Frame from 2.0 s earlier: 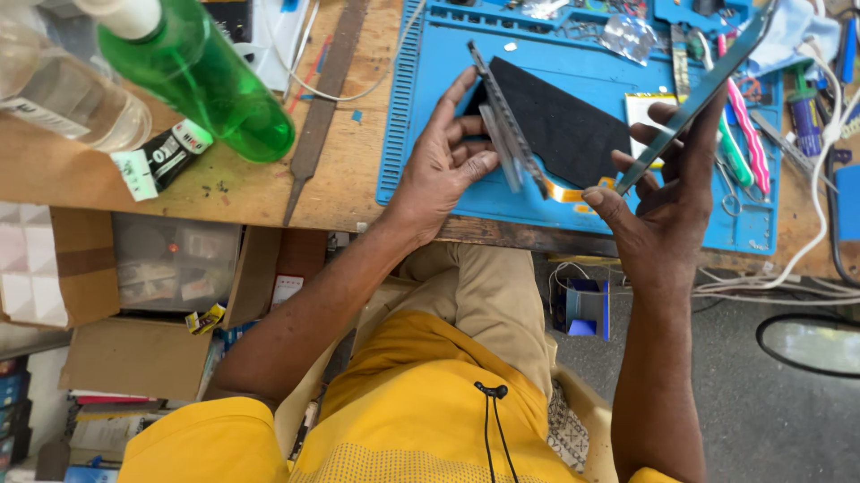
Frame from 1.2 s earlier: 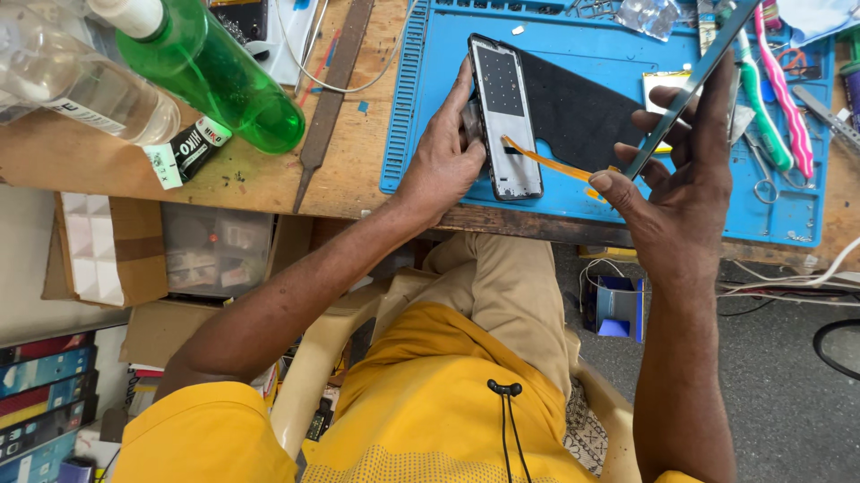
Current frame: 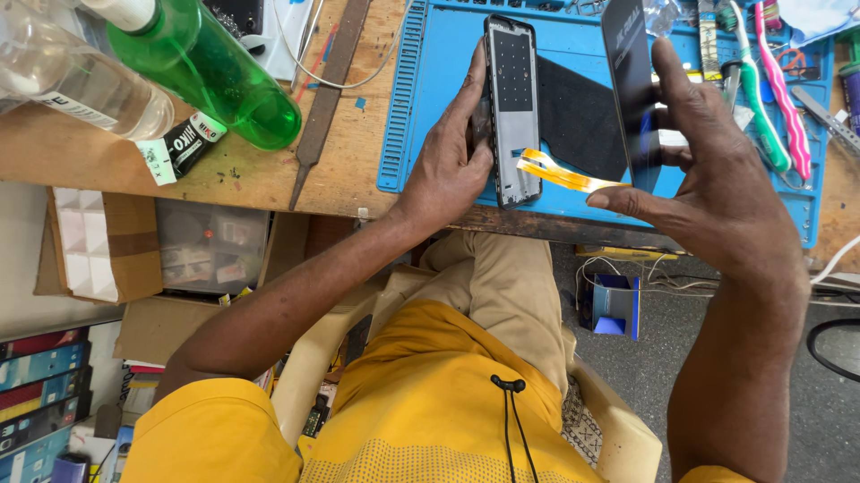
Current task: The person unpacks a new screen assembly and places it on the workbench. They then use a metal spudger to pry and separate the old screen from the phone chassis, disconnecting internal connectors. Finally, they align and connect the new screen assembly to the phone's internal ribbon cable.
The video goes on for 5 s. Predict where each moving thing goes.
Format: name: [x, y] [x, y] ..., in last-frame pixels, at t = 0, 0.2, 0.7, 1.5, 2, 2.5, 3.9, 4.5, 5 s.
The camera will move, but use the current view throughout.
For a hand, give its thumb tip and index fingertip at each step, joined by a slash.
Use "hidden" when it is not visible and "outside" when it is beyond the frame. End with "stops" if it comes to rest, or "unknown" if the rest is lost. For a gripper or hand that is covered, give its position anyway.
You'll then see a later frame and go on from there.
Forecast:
phone chassis with grey metal frame: [512, 111] [516, 113] [516, 121] [483, 123] [478, 127] [462, 114] [444, 129] [611, 110] [623, 115]
teal-backed screen assembly with orange ribbon cable: [632, 94] [635, 90] [713, 90] [662, 90] [629, 75] [674, 56] [554, 98] stops
black foam sheet: [578, 115] [578, 115] [578, 115] [578, 115] [538, 84] [520, 123] stops
left hand: [484, 140]/[477, 47] [482, 149]/[481, 52] [494, 162]/[479, 81] [469, 147]/[439, 59] [459, 152]/[437, 90] [458, 164]/[427, 97] [427, 172]/[403, 106] [505, 174]/[519, 122] [547, 190]/[539, 176]
right hand: [593, 207]/[658, 48] [585, 198]/[667, 44] [607, 184]/[750, 87] [568, 161]/[692, 78] [573, 147]/[637, 61] [605, 127]/[638, 76] [670, 49]/[673, 20] [619, 207]/[565, 163] [606, 216]/[572, 116]

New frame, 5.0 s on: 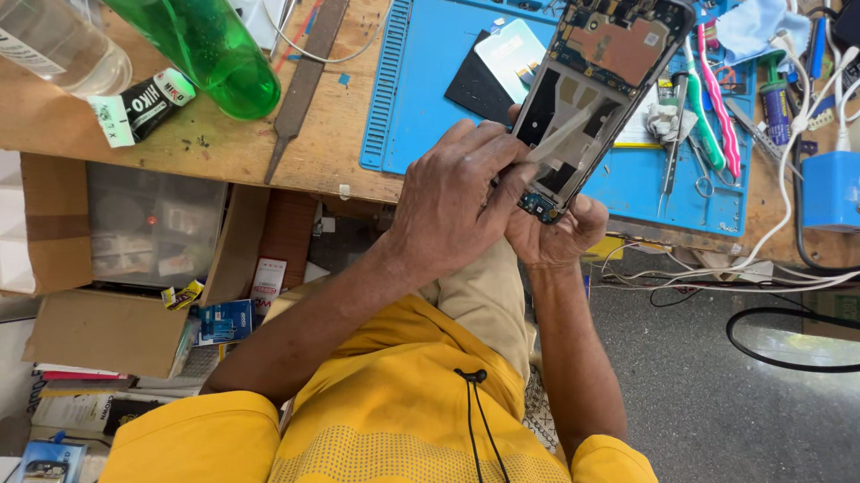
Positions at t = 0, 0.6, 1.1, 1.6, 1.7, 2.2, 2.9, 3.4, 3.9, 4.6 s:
phone chassis with grey metal frame: [598, 105] [529, 104] [421, 126] [435, 125] [434, 126] [431, 128] [441, 110] [400, 119] [411, 84] [417, 73]
teal-backed screen assembly with orange ribbon cable: [519, 60] [519, 60] [519, 60] [519, 60] [519, 60] [519, 60] [519, 60] [519, 60] [527, 83] [533, 81]
left hand: [530, 170]/[521, 158] [489, 102]/[463, 39] [347, 97]/[455, 96] [376, 102]/[453, 99] [380, 105]/[437, 89] [372, 98]/[453, 102] [398, 97]/[390, 61] [347, 98]/[409, 80] [407, 111]/[398, 89] [411, 102]/[409, 71]
right hand: [579, 198]/[548, 107] [573, 168]/[516, 151] [497, 186]/[504, 175] [469, 171]/[475, 170] [469, 171]/[473, 170] [475, 174]/[477, 179] [496, 141]/[502, 117] [529, 144]/[554, 93] [548, 160]/[600, 76] [583, 97]/[579, 90]

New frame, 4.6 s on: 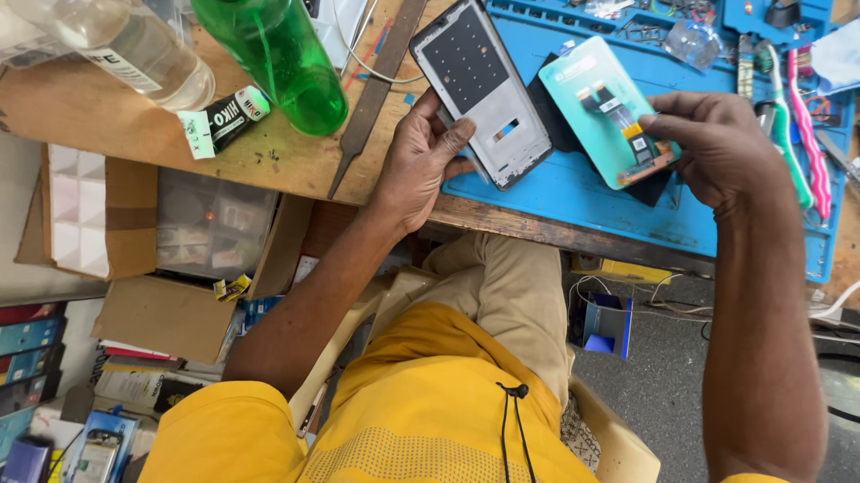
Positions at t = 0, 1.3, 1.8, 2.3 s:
phone chassis with grey metal frame: [481, 94] [504, 79] [510, 79] [510, 92]
teal-backed screen assembly with orange ribbon cable: [609, 111] [712, 92] [708, 92] [774, 108]
left hand: [473, 123]/[472, 91] [506, 132]/[500, 86] [510, 141]/[502, 88] [504, 138]/[478, 71]
right hand: [651, 121]/[646, 113] [616, 188]/[717, 100] [610, 192]/[723, 102] [686, 169]/[770, 117]

